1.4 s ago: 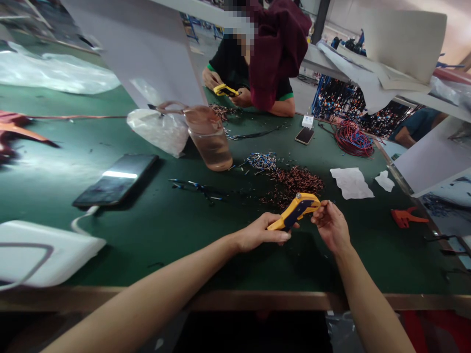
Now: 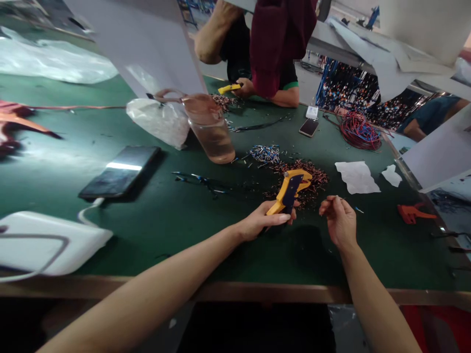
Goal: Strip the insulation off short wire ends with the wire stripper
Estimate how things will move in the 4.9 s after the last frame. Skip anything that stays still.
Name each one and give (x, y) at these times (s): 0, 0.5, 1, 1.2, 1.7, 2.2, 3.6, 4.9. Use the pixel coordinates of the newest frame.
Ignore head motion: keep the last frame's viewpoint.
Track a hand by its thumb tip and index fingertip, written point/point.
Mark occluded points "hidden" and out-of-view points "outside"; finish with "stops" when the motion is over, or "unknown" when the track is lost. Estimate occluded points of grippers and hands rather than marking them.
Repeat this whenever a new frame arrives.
yellow and navy wire stripper: (289, 192) (294, 198) (294, 199) (294, 198) (296, 199) (289, 194) (293, 197) (289, 203)
short black wire with blue-white tip: (344, 203) (336, 208) (337, 211) (335, 209) (333, 207) (335, 206) (335, 206) (333, 211)
left hand: (288, 218)/(298, 207) (289, 222)/(299, 214) (291, 224)/(297, 218) (292, 225)/(298, 216) (295, 224)/(290, 223) (293, 220)/(290, 217) (290, 226)/(299, 212) (294, 223)/(293, 218)
right hand: (334, 197)/(328, 200) (325, 206)/(317, 208) (323, 205)/(314, 208) (322, 205)/(314, 208) (322, 205)/(314, 208) (326, 203)/(318, 206) (324, 202)/(317, 205) (318, 208)/(307, 216)

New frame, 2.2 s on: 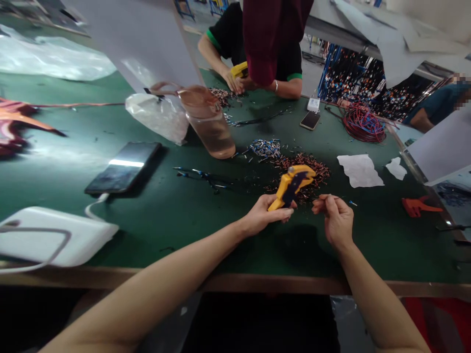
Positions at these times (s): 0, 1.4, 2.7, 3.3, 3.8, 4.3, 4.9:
yellow and navy wire stripper: (290, 187) (294, 190) (290, 196) (291, 198) (283, 185) (291, 193) (287, 190)
short black wire with blue-white tip: (336, 199) (336, 199) (334, 204) (336, 206) (334, 197) (324, 198) (323, 200)
left hand: (294, 213)/(291, 211) (291, 220)/(301, 206) (295, 217)/(294, 212) (297, 220)/(288, 220) (294, 210)/(297, 208) (295, 218)/(298, 213) (293, 213)/(295, 203)
right hand: (327, 196)/(319, 199) (325, 195)/(318, 198) (319, 201)/(308, 210) (320, 203)/(308, 214) (323, 193)/(313, 197) (310, 198)/(305, 204) (310, 198)/(305, 205)

